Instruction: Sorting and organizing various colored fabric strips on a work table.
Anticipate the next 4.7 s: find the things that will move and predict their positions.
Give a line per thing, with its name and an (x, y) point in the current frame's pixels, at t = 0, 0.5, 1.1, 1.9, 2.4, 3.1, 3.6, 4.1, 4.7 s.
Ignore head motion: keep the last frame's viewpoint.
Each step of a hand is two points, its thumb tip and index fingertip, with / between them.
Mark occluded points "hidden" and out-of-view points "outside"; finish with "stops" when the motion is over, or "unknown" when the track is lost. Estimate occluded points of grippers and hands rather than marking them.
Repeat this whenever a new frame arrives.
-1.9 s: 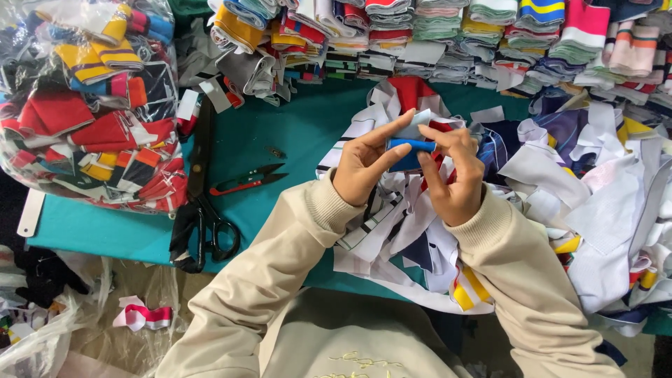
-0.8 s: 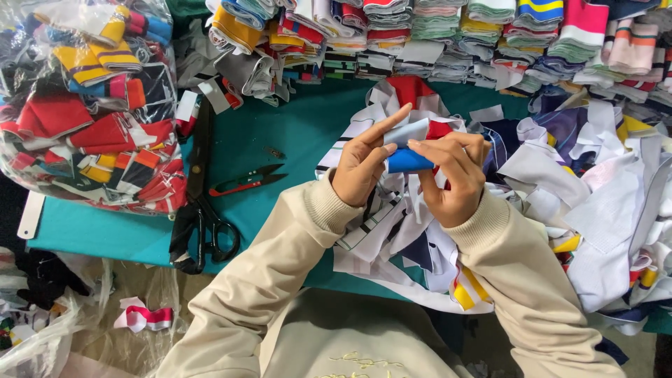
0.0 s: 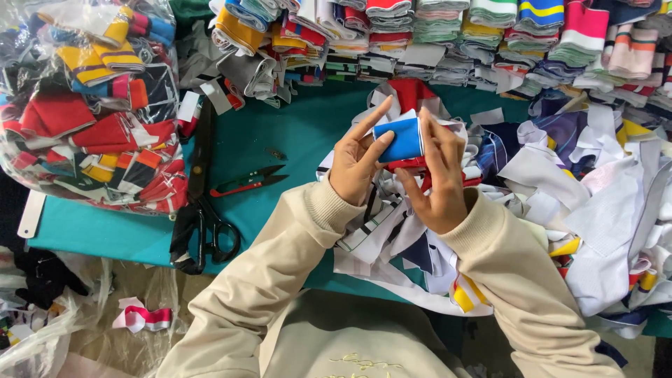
blue and white fabric strip: (399, 141) (407, 151) (413, 145) (408, 150) (400, 154) (402, 156) (421, 152) (415, 150) (412, 158)
left hand: (390, 135)/(384, 99) (398, 143)/(395, 103) (411, 151)/(401, 103) (412, 155)/(394, 98) (405, 145)/(384, 97) (415, 161)/(412, 110) (414, 158)/(410, 136) (410, 154)/(401, 108) (413, 153)/(409, 121)
right hand: (404, 164)/(423, 119) (419, 156)/(410, 148) (430, 152)/(435, 129) (412, 154)/(422, 126) (412, 156)/(410, 152) (409, 164)/(419, 146) (424, 150)/(428, 147) (424, 156)/(424, 157) (422, 153)/(433, 127)

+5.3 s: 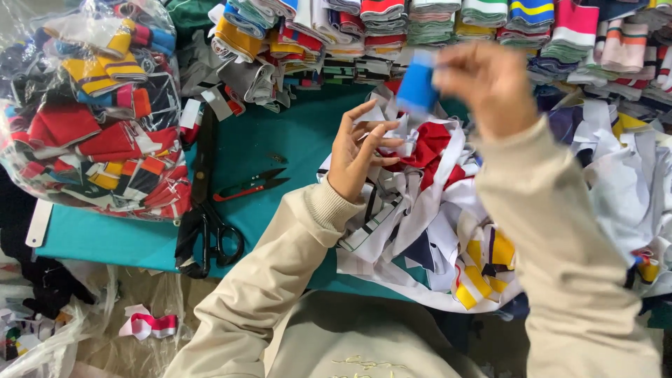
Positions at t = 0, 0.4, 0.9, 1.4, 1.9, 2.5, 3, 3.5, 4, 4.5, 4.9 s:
mint green strip with black stripe: hidden hidden hidden hidden hidden hidden hidden hidden hidden (399, 164) (438, 140)
white fabric with black and green stripes: (370, 210) (370, 210) (370, 210) (370, 210) (370, 210) (370, 210) (388, 199) (386, 214) stops
red and white fabric strip: (430, 150) (430, 150) (430, 150) (430, 150) (430, 150) (430, 150) (430, 150) (430, 150) (438, 113) (418, 121) (439, 110)
left hand: (381, 128)/(375, 103) (381, 131)/(378, 106) (385, 132)/(383, 109) (382, 129)/(385, 115) (412, 173)/(403, 169) (410, 198)/(390, 186) (407, 178)/(409, 183) (419, 186)/(411, 186) (394, 155)/(391, 149) (409, 152)/(393, 119) (398, 154)/(392, 151)

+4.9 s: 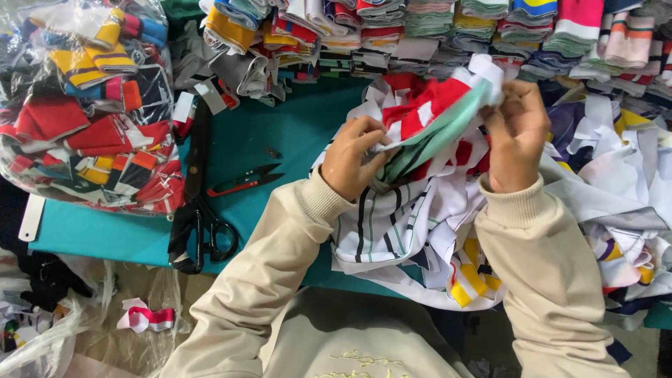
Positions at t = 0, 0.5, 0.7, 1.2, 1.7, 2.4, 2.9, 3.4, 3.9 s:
mint green strip with black stripe: (433, 136) (397, 119) (410, 118) (413, 154) (425, 121) (427, 134) (416, 142) (418, 120) (423, 120)
red and white fabric strip: (428, 108) (398, 120) (403, 115) stops
left hand: (392, 151)/(386, 148) (358, 115)/(350, 103) (390, 136)/(390, 131) (404, 157)/(404, 161) (336, 105)/(334, 116) (345, 116)/(345, 102) (335, 126)/(356, 111) (336, 104)/(326, 77) (336, 106)/(323, 80)
right hand: (481, 110)/(493, 89) (418, 138)/(438, 140) (445, 122)/(449, 128) (431, 178)/(439, 185) (520, 138)/(501, 138) (494, 116)/(508, 141) (470, 145)/(487, 133) (495, 130)/(506, 123) (508, 122)/(528, 105)

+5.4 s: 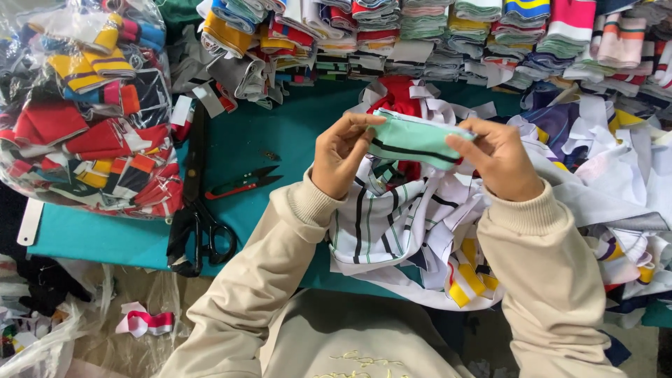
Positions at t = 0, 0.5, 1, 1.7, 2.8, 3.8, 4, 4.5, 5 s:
mint green strip with black stripe: (418, 141) (421, 155) (405, 150) (408, 156) hidden hidden hidden hidden hidden
left hand: (371, 132)/(379, 120) (400, 156)/(399, 126) (404, 160)/(398, 120) (396, 153)/(389, 116) (373, 131)/(358, 101) (382, 136)/(378, 114) (401, 157)/(397, 123) (391, 151)/(390, 131) (406, 176)/(392, 170)
right hand: (445, 145)/(449, 156) (427, 144)/(442, 131) (407, 175)/(403, 135) (386, 186)/(399, 122) (410, 19)/(404, 16) (418, 36)/(430, 6) (425, 101)/(426, 94) (441, 194)/(447, 172) (442, 192)/(450, 180)

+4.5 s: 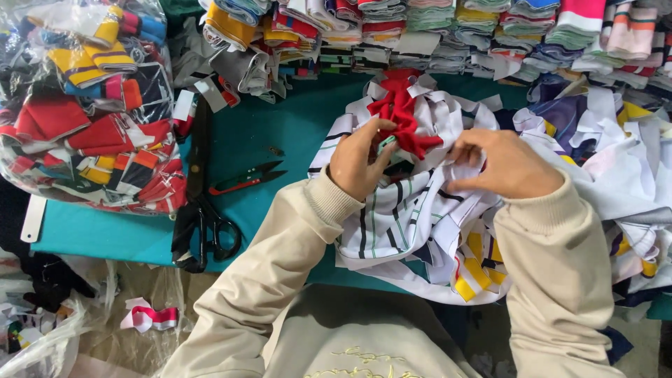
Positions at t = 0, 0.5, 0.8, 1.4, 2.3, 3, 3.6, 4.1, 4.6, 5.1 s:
mint green and white strip with black stripe: hidden hidden hidden hidden (388, 169) (406, 164) (457, 140) (449, 151) (441, 143) (394, 163)
white fabric with black and green stripes: (383, 217) (383, 217) (383, 213) (390, 163) (574, 102) (572, 94) stops
left hand: (396, 146)/(395, 127) (411, 172)/(397, 165) (407, 191)/(396, 178) (399, 154)/(401, 128) (392, 144)/(394, 132) (406, 163)/(405, 156) (404, 187)/(400, 157) (367, 132)/(384, 120) (397, 146)/(394, 158) (397, 141)/(392, 164)
right hand: (446, 190)/(452, 167) (448, 188)/(456, 175) (442, 194)/(446, 185) (432, 175)/(437, 114) (651, 111)/(614, 68) (402, 183)/(395, 167) (560, 130)/(547, 113) (566, 141)/(536, 146) (468, 139)/(498, 117) (422, 206)/(408, 212)

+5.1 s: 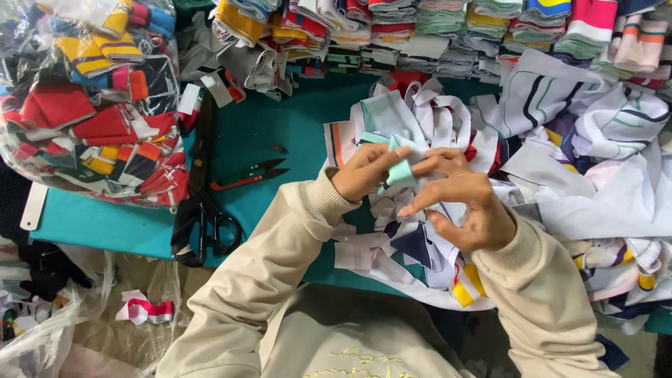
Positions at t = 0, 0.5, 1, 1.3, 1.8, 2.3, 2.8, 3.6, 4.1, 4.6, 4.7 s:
mint green and white strip with black stripe: (400, 166) (386, 142) (405, 153) (423, 164) (404, 159) (408, 147) (405, 146) (402, 147) (409, 142) (395, 142) (396, 144)
left hand: (404, 144)/(397, 167) (376, 133)/(424, 109) (407, 143)/(434, 144) (418, 174)/(423, 176) (390, 142)/(400, 139) (390, 138)/(401, 128) (406, 148)/(407, 126) (395, 139)/(404, 123) (408, 156)/(414, 130) (394, 141)/(399, 120) (396, 145)/(401, 123)
right hand: (426, 210)/(412, 215) (396, 183)/(395, 156) (416, 161)/(425, 158) (436, 148)/(443, 150) (413, 172)/(399, 171) (412, 164)/(415, 162) (416, 156)/(433, 155) (419, 167)/(413, 164) (420, 154)/(418, 139) (423, 149)/(426, 137) (414, 159)/(406, 156)

